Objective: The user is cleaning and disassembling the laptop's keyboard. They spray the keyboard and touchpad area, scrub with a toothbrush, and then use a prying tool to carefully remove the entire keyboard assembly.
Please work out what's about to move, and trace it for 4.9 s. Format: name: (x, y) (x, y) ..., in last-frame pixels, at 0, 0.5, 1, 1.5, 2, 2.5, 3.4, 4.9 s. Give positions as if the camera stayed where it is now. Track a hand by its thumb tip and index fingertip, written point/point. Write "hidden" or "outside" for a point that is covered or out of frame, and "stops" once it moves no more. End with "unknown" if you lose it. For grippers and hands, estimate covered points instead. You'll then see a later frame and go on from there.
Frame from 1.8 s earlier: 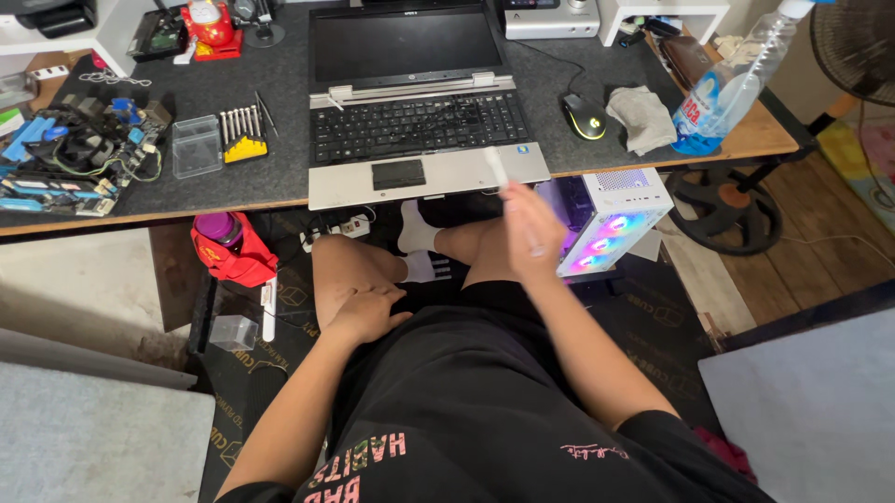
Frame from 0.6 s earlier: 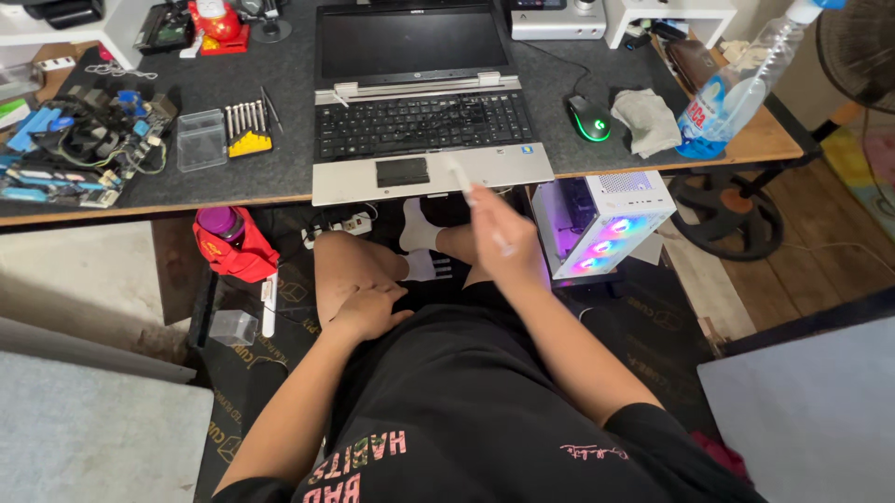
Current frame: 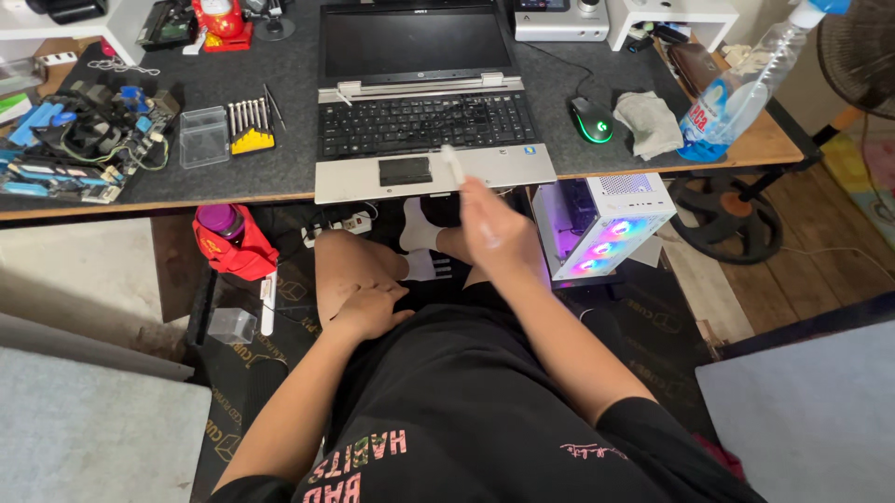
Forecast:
white toothbrush: (468, 196) (537, 196) (435, 214) (454, 222) (459, 214) (452, 201) (434, 198) (438, 195)
right hand: (470, 202)/(466, 196) (537, 204)/(534, 192) (432, 228)/(426, 221) (453, 236)/(442, 228) (459, 223)/(449, 217) (448, 208)/(440, 200) (435, 206)/(428, 196) (436, 208)/(428, 195)

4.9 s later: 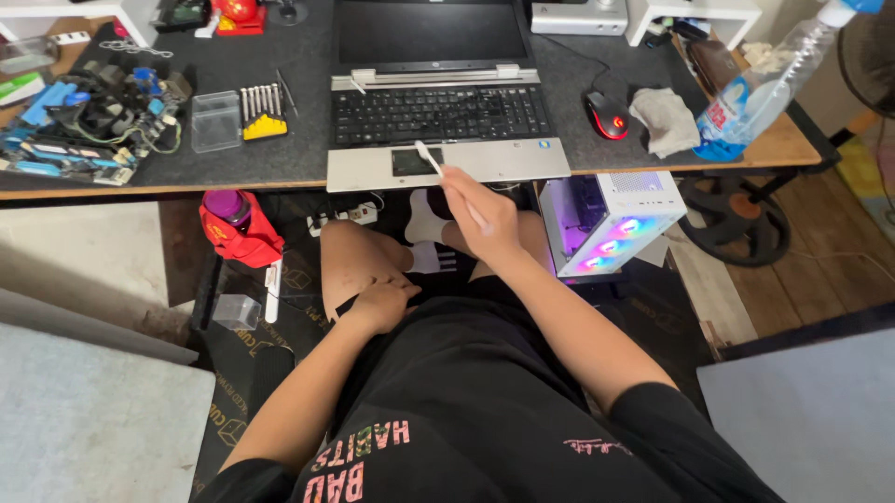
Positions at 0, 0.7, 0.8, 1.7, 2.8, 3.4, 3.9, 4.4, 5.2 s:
white toothbrush: (452, 186) (460, 201) (478, 192) (430, 197) (484, 178) (450, 183) (461, 191) (495, 160) (440, 156)
right hand: (450, 199)/(442, 186) (458, 213)/(452, 203) (478, 197)/(468, 189) (429, 205)/(418, 192) (484, 182)/(475, 178) (448, 190)/(441, 183) (445, 221)/(448, 198) (499, 178)/(485, 176) (453, 161)/(439, 161)

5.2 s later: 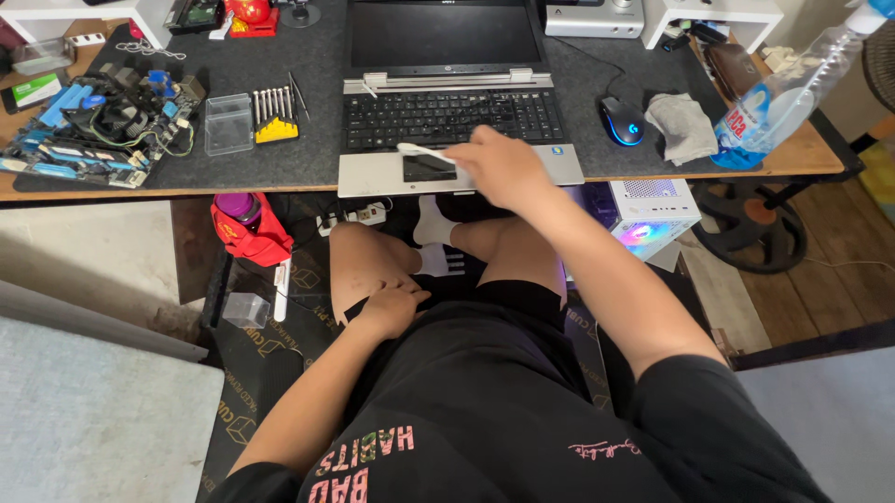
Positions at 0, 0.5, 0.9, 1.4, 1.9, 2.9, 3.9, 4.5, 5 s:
white toothbrush: (450, 161) (399, 165) (396, 163) (476, 139) (473, 135) (389, 118) (433, 153) (406, 113) (383, 118)
left hand: (427, 319)/(431, 300) (431, 317)/(432, 302) (433, 318)/(433, 300) (428, 317)/(429, 302) (428, 319)/(430, 304) (416, 317)/(438, 303) (409, 200)/(342, 143) (404, 199)/(333, 143) (405, 201)/(339, 150)
right hand: (463, 166)/(448, 166) (410, 180)/(397, 178) (411, 179)/(400, 182) (489, 155)/(477, 153) (481, 145)/(471, 146) (390, 118)/(398, 127) (447, 169)/(434, 166) (415, 119)/(412, 130) (392, 130)/(380, 130)

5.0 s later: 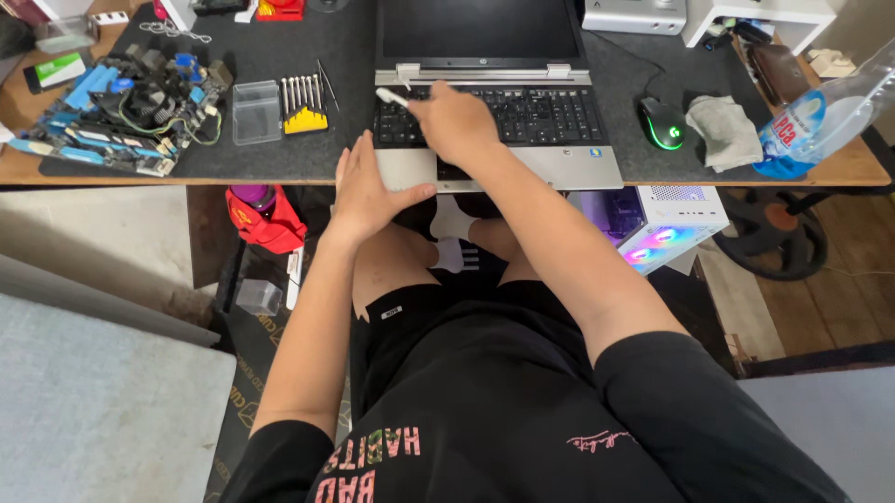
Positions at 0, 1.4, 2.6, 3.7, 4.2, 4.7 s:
white toothbrush: (417, 109) (521, 140) (459, 108) (498, 152) (569, 172) (543, 179)
right hand: (426, 122)/(412, 121) (530, 161)/(517, 151) (458, 117)/(447, 108) (509, 168)/(494, 160) (576, 198)/(568, 185) (547, 207)/(538, 197)

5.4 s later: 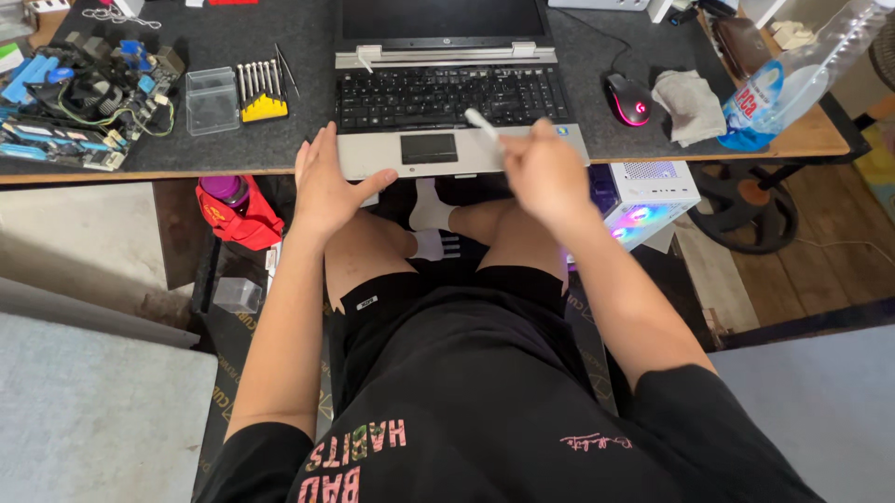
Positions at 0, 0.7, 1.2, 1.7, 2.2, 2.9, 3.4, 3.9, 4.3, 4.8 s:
white toothbrush: (503, 144) (542, 136) (554, 146) (550, 143) (547, 139) (548, 132) (554, 136) (553, 133) (551, 120) (546, 111)
left hand: (402, 183)/(335, 132) (400, 183)/(334, 133) (399, 183)/(333, 134) (399, 185)/(335, 136) (401, 185)/(336, 137) (399, 184)/(335, 137) (330, 166)/(272, 167) (292, 147)/(349, 130) (313, 157)/(357, 178) (390, 180)/(341, 144)
right hand: (514, 162)/(504, 158) (551, 162)/(539, 154) (562, 171)/(549, 142) (558, 168)/(547, 144) (551, 166)/(547, 138) (553, 145)/(544, 140) (557, 151)/(552, 145) (558, 149)/(550, 137) (553, 133)/(548, 121) (547, 115)/(538, 108)

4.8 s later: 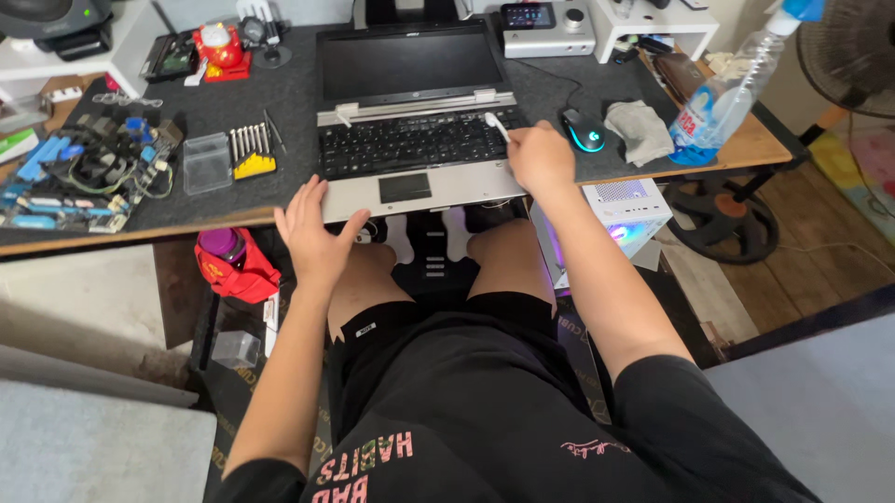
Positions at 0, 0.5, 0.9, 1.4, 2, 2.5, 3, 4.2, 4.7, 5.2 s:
white toothbrush: (513, 144) (508, 139) (535, 159) (541, 169) (544, 153) (552, 171) (552, 155) (544, 134) (549, 143) (554, 206)
left hand: (373, 218)/(326, 189) (370, 226)/(325, 190) (366, 224)/(323, 188) (367, 222)/(324, 187) (368, 224)/(327, 190) (365, 225)/(326, 191) (381, 386)/(405, 388) (595, 488)/(549, 484) outside (369, 200)/(353, 186)
right hand: (514, 148)/(506, 142) (513, 145)/(503, 138) (544, 171)/(532, 162) (547, 179)/(543, 177) (548, 162)/(542, 158) (557, 185)/(548, 174) (557, 164)/(551, 154) (546, 138)/(539, 129) (549, 152)/(543, 144) (565, 230)/(558, 215)

